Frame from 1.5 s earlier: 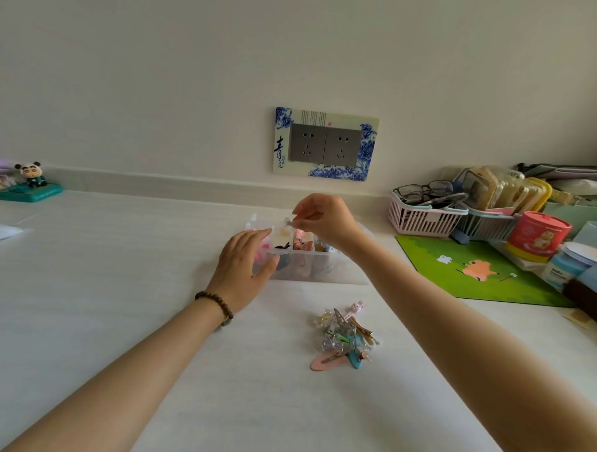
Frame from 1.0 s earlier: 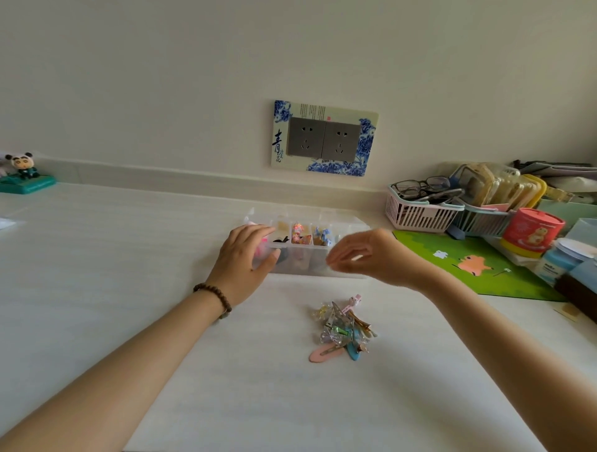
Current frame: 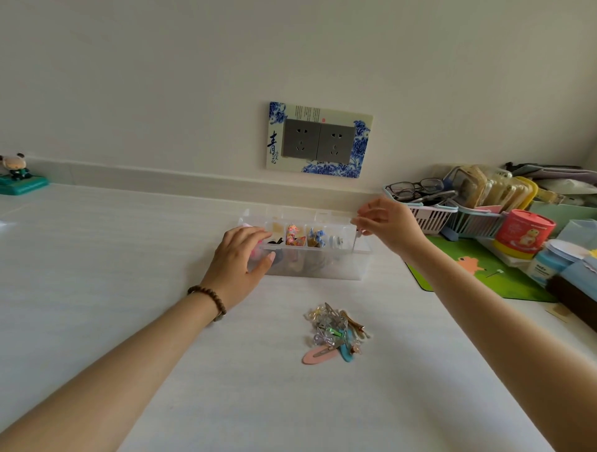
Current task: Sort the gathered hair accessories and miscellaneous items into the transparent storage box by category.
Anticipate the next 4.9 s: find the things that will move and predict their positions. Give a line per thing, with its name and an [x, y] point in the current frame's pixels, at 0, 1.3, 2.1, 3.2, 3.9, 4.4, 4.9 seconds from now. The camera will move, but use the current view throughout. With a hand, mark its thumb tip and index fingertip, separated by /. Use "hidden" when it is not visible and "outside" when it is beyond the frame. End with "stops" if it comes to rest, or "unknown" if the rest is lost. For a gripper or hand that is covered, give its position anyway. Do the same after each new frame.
small clear claw clip: [323, 337] [323, 337] [323, 337] [308, 277] hidden hidden hidden
silver decorated hair clip: hidden hidden [320, 319] [320, 319] [320, 319] [323, 317] [340, 237]
left hand: [274, 252]/[270, 232] [273, 253]/[272, 236] [264, 242]/[267, 228] [266, 245]/[273, 241] [265, 243]/[270, 242] [266, 245]/[267, 246] [268, 247]/[274, 243]
right hand: [353, 222]/[359, 216] [315, 311]/[314, 303] [289, 217]/[286, 216] [309, 281]/[310, 276] [300, 246]/[294, 240] [310, 324]/[304, 316] [347, 227]/[340, 229]

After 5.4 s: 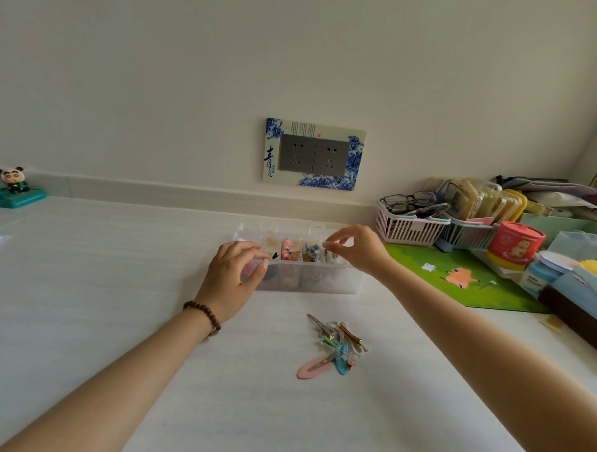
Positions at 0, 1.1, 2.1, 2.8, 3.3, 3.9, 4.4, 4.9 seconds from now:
long silver alligator clip: [319, 324] [319, 322] [330, 255] hidden hidden hidden hidden hidden
gold hair clip: [350, 336] [350, 336] [350, 336] [350, 336] [354, 340] [325, 277] [272, 242] hidden
left hand: [266, 260]/[270, 256] [266, 262]/[268, 258] [266, 261]/[270, 256] [267, 262]/[269, 259] [266, 263]/[269, 258] [265, 258]/[262, 239] [260, 256]/[257, 238] [265, 259]/[269, 255]
right hand: [324, 242]/[327, 242] [321, 329]/[321, 321] [337, 235]/[330, 247] [351, 329]/[356, 327] [352, 341]/[355, 340] [329, 279]/[328, 284] [264, 230]/[272, 232] [304, 237]/[295, 249]

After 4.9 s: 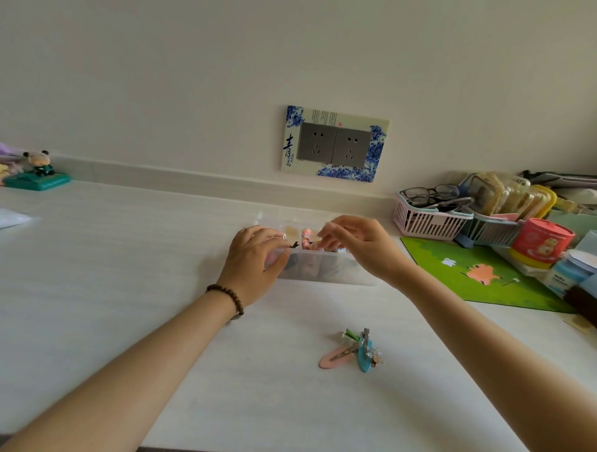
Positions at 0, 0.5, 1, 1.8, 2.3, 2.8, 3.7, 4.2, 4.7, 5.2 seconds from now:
blue oval hair clip: [365, 354] [365, 354] [365, 354] [365, 354] [365, 354] [365, 354] [365, 354] [374, 353] [382, 325] [364, 242]
small green hair clip: [351, 336] [350, 333] [338, 266] hidden hidden hidden hidden hidden hidden hidden
small flower claw clip: [376, 358] [376, 358] [376, 358] [376, 358] [378, 355] [339, 252] hidden hidden hidden hidden
left hand: [287, 247]/[290, 243] [293, 253]/[294, 242] [291, 251]/[285, 228] [296, 251]/[292, 229] [297, 257]/[293, 235] [293, 254]/[280, 223] [291, 254]/[281, 224] [294, 258]/[287, 232] stops
right hand: [328, 226]/[318, 238] [351, 341]/[341, 328] [337, 269]/[335, 264] [332, 274]/[328, 270] [370, 367]/[368, 353] [335, 263]/[336, 257] [342, 300]/[335, 287] [366, 355]/[363, 336] [377, 323]/[371, 310] [361, 232]/[364, 227]

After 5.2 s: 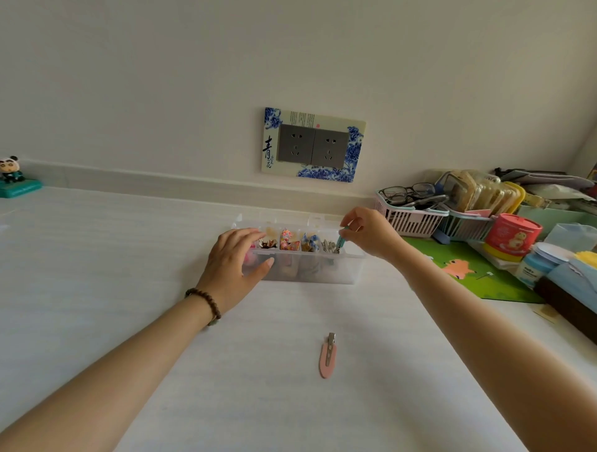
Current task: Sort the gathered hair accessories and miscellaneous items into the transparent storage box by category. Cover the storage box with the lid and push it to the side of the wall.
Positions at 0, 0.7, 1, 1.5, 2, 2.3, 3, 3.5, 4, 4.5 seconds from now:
transparent storage box with yellow handle: [298, 254] [298, 254] [298, 254] [298, 254] [298, 254] [298, 254] [297, 254] [299, 270] [300, 260] [301, 266]
pink oval hair clip: [327, 356] [327, 356] [327, 357] [327, 295] hidden hidden hidden hidden hidden hidden
left hand: [271, 257]/[264, 231] [271, 257]/[264, 232] [271, 257]/[265, 234] [271, 258]/[265, 236] [271, 258]/[265, 236] [271, 257]/[266, 236] [250, 227]/[240, 231] [240, 219]/[247, 239] [241, 208]/[234, 199] [260, 247]/[250, 215]
right hand: [339, 231]/[342, 227] [333, 229]/[330, 233] [329, 351]/[318, 334] [326, 301]/[339, 299] [334, 220]/[339, 232] [340, 230]/[332, 239] [355, 228]/[348, 233] [355, 235]/[343, 242] [365, 224]/[359, 210] [342, 256]/[346, 222]

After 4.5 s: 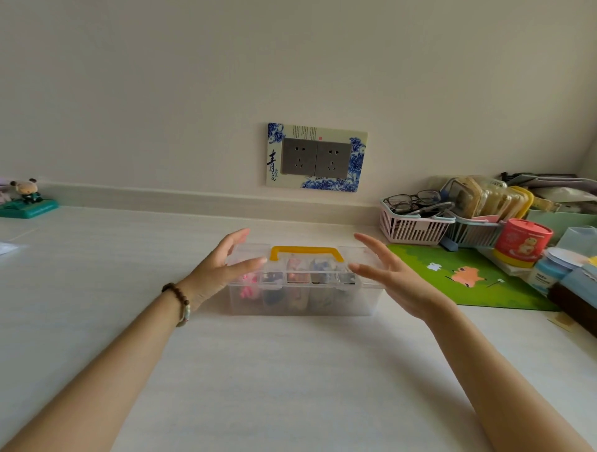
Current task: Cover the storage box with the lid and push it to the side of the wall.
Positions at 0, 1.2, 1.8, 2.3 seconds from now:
transparent storage box with yellow handle: [306, 279] [337, 243] [334, 222] [333, 215]
left hand: [264, 261]/[255, 229] [316, 236]/[285, 213] [320, 218]/[293, 200] [321, 211]/[299, 196]
right hand: [346, 268]/[350, 233] [375, 234]/[382, 236] [355, 240]/[363, 210] [353, 234]/[363, 204]

